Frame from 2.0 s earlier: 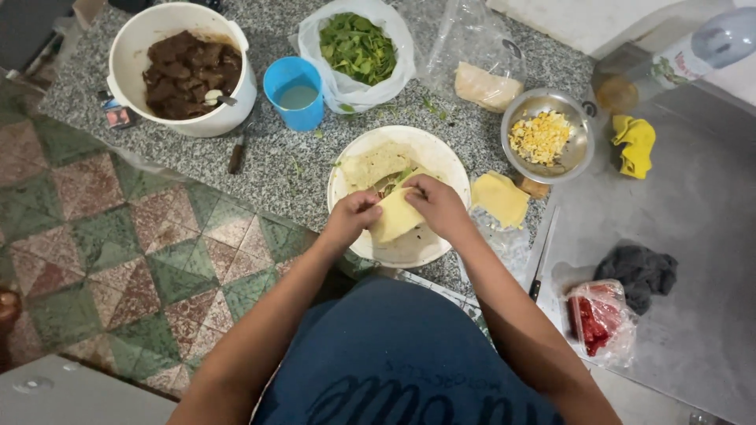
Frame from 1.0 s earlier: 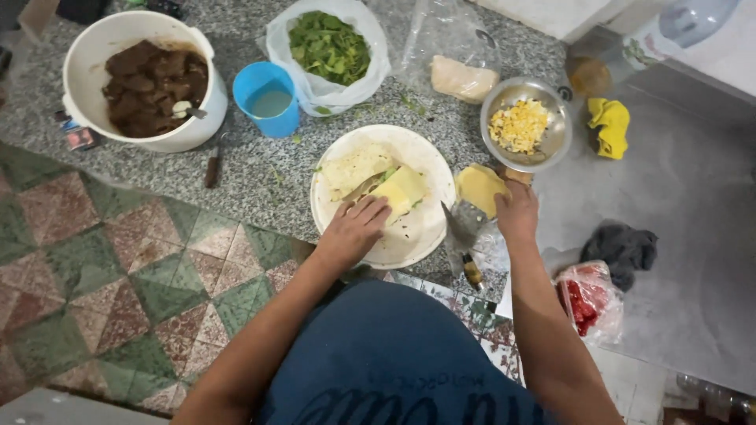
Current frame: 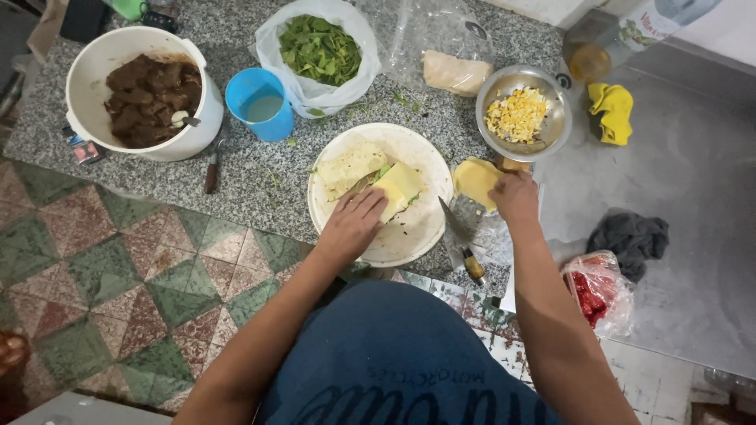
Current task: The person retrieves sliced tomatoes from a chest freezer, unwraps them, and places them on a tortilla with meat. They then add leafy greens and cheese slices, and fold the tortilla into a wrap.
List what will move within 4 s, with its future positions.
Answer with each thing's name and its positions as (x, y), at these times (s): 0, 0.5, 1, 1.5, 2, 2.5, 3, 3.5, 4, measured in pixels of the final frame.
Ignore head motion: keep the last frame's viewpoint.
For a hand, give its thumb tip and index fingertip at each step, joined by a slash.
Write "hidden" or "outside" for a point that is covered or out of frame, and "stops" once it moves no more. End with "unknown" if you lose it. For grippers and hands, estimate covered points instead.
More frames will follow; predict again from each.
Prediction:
yellow cheese slice: (476, 181) (481, 180) (484, 181) (434, 187) (382, 193) (384, 190) (383, 189) (378, 191) (375, 191)
left hand: (383, 225)/(387, 201) (361, 231)/(368, 213) (354, 238)/(360, 224) (346, 214)/(352, 196) (354, 211)/(361, 199) (367, 190)/(370, 179) (367, 198)/(371, 192) (340, 198)/(342, 187) (324, 180)/(322, 173)
right hand: (489, 193)/(497, 185) (497, 188)/(514, 180) (510, 177)/(513, 175) (434, 179)/(433, 171) (403, 171)/(400, 160) (400, 170)/(403, 158) (400, 174)/(395, 167) (398, 172)/(393, 160) (368, 136)/(372, 138)

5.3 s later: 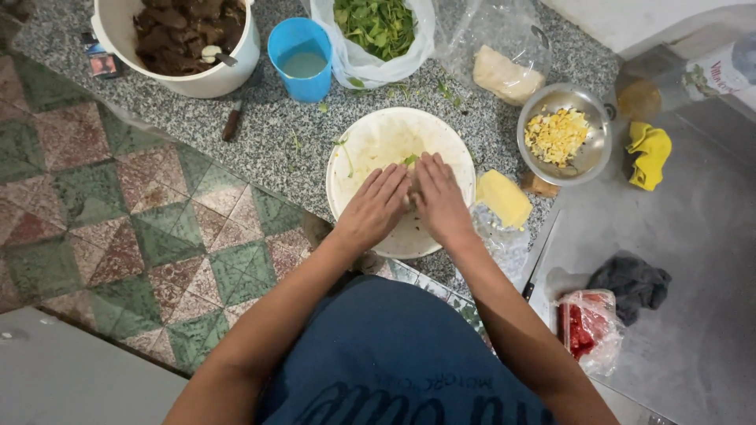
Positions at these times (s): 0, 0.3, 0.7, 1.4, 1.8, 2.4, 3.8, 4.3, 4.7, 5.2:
pale tortilla wrap: (405, 189) (409, 189) (408, 184) (409, 180) (421, 178) (421, 181) (411, 183) (395, 188) (411, 189) (409, 186)
left hand: (407, 208)/(412, 180) (410, 205)/(412, 173) (410, 202)/(412, 170) (411, 199)/(412, 167) (419, 198)/(416, 162) (424, 202)/(420, 164) (403, 191)/(406, 154) (370, 203)/(368, 192) (414, 203)/(420, 176) (411, 201)/(420, 171)
right hand: (411, 196)/(415, 163) (407, 194)/(417, 160) (406, 192)/(417, 159) (406, 187)/(419, 156) (466, 174)/(463, 160) (452, 166)/(445, 157) (412, 188)/(423, 158) (402, 194)/(413, 161) (409, 199)/(422, 164) (405, 197)/(421, 163)

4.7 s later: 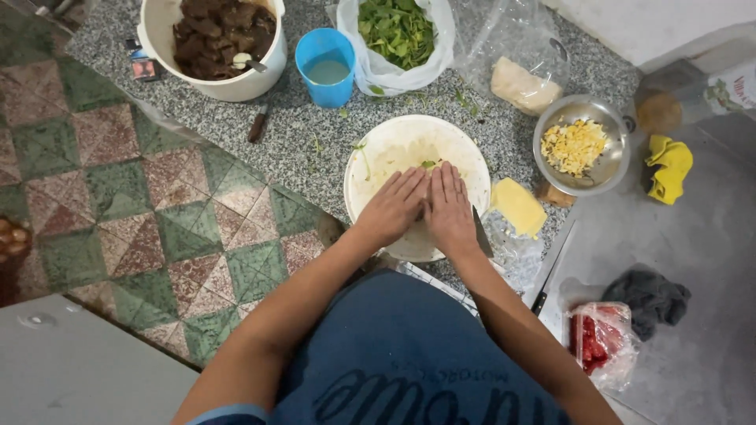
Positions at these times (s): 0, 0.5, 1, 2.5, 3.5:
pale tortilla wrap: (423, 194) (423, 190) (424, 189) (396, 172) (387, 164)
left hand: (426, 207)/(432, 181) (422, 205)/(432, 176) (420, 205)/(431, 176) (386, 179)/(391, 175) (379, 146)/(382, 150)
right hand: (421, 203)/(434, 170) (417, 202)/(434, 169) (417, 201)/(434, 168) (383, 178)/(396, 176) (392, 168)/(388, 165)

